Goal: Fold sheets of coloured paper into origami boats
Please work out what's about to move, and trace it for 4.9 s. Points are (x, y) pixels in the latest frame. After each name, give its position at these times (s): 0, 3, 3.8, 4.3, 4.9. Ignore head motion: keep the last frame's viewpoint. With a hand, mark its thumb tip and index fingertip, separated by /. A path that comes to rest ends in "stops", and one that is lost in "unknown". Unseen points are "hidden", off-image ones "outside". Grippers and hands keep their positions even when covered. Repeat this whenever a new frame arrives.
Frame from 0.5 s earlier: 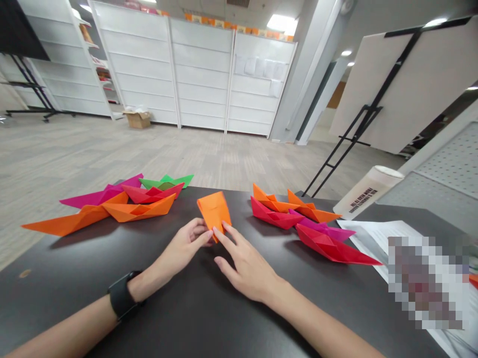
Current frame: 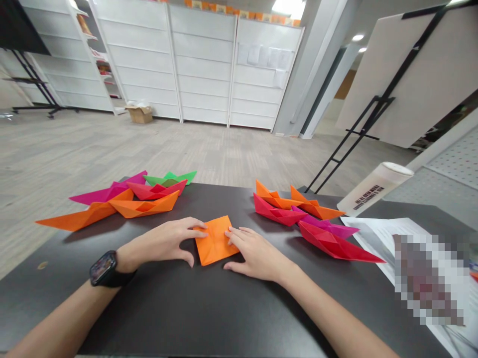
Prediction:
orange origami paper boat: (216, 240) (220, 235) (222, 231) (225, 237) (222, 239)
left hand: (197, 259)/(205, 237) (194, 240)/(205, 240) (222, 234)/(214, 237) (213, 238)/(214, 234) (206, 240)/(220, 239)
right hand: (224, 270)/(223, 244) (229, 252)/(226, 242) (225, 244)/(220, 227) (237, 238)/(233, 225) (236, 243)/(225, 239)

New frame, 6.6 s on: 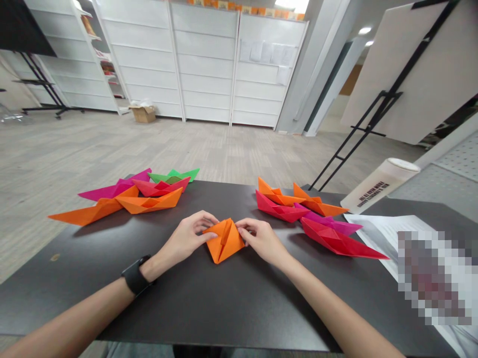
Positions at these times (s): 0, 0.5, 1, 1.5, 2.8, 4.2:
orange origami paper boat: (225, 240) (225, 243) (226, 237) (223, 234) (222, 228) (225, 213)
left hand: (217, 235)/(216, 225) (216, 226)/(216, 224) (212, 223)/(208, 219) (212, 222)/(212, 217) (210, 218)/(206, 213) (211, 214)/(207, 212)
right hand: (239, 229)/(232, 230) (242, 228)/(234, 232) (247, 220)/(242, 218) (240, 224)/(237, 224) (240, 220)/(242, 222) (241, 217)/(238, 215)

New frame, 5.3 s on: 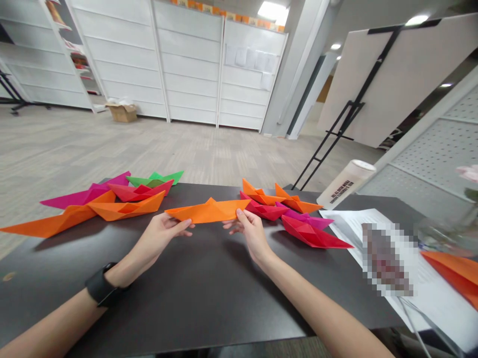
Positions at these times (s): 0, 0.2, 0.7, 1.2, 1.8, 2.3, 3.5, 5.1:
orange origami paper boat: (210, 211) (210, 207) (213, 214) (245, 224) (250, 225) (252, 224) (254, 228) (257, 229)
orange origami paper boat: (128, 209) (128, 209) (128, 209) (128, 209) (128, 209) (128, 209) (147, 208) (173, 222)
left hand: (195, 219)/(192, 216) (187, 211)/(186, 217) (188, 212)/(187, 213) (228, 220)/(224, 214) (231, 229)/(229, 205) (232, 229)/(232, 202) (146, 219)/(145, 217) (170, 224)/(162, 218)
right hand: (235, 209)/(230, 218) (235, 210)/(236, 217) (239, 212)/(240, 221) (273, 234)/(272, 226) (273, 238)/(267, 237) (274, 236)/(268, 230) (272, 241)/(267, 240) (163, 251)/(194, 202)

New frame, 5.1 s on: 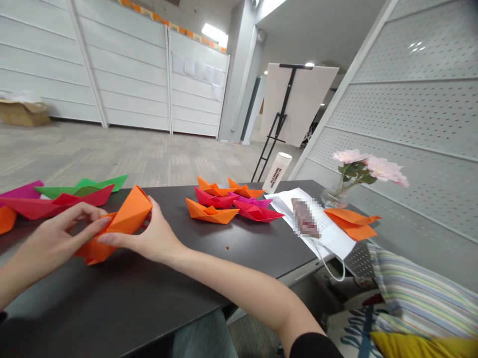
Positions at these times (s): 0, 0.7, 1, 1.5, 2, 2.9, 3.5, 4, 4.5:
orange origami paper boat: (116, 227) (107, 228) (110, 247) (137, 261) (81, 270) (93, 242) (96, 228) (128, 232) (125, 228)
left hand: (110, 222)/(99, 222) (102, 220)/(91, 216) (118, 236)/(123, 210) (127, 261)/(137, 237) (113, 227)/(110, 216) (86, 224)/(82, 214) (78, 211)/(77, 202) (107, 226)/(102, 224) (88, 226)/(103, 205)
right hand: (102, 246)/(141, 197) (150, 210)/(151, 201) (139, 214)/(139, 209) (154, 225)/(149, 210) (137, 229)/(118, 233) (131, 249)/(119, 233) (155, 215)/(142, 229) (153, 210)/(153, 213) (144, 214)/(143, 206)

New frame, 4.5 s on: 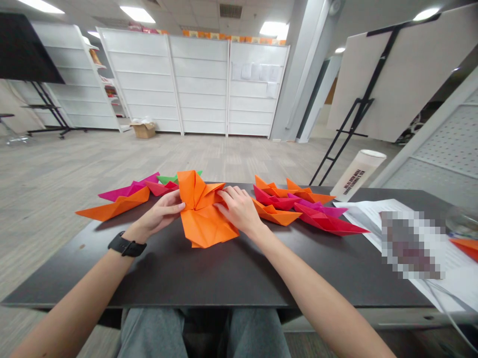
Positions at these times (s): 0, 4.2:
orange origami paper boat: (207, 212) (209, 306)
right hand: (216, 204)/(215, 197) (259, 289)/(246, 260)

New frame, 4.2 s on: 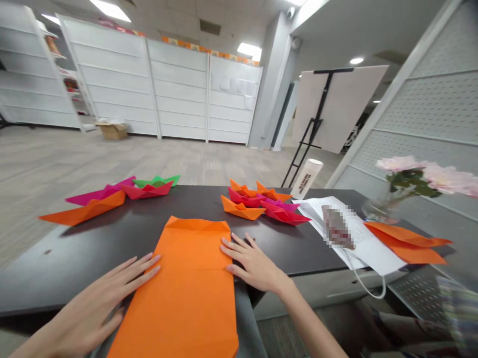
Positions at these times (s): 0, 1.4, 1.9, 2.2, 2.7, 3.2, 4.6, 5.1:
orange origami paper boat: (187, 286) (191, 241) (192, 242) (193, 241) (191, 260) (194, 259) (184, 263) (189, 270)
right hand: (228, 268)/(220, 247) (228, 254)/(227, 232) (211, 273)/(204, 253) (217, 287)/(214, 255) (215, 297)/(207, 263) (224, 296)/(211, 274) (203, 275)/(202, 268) (212, 306)/(206, 291)

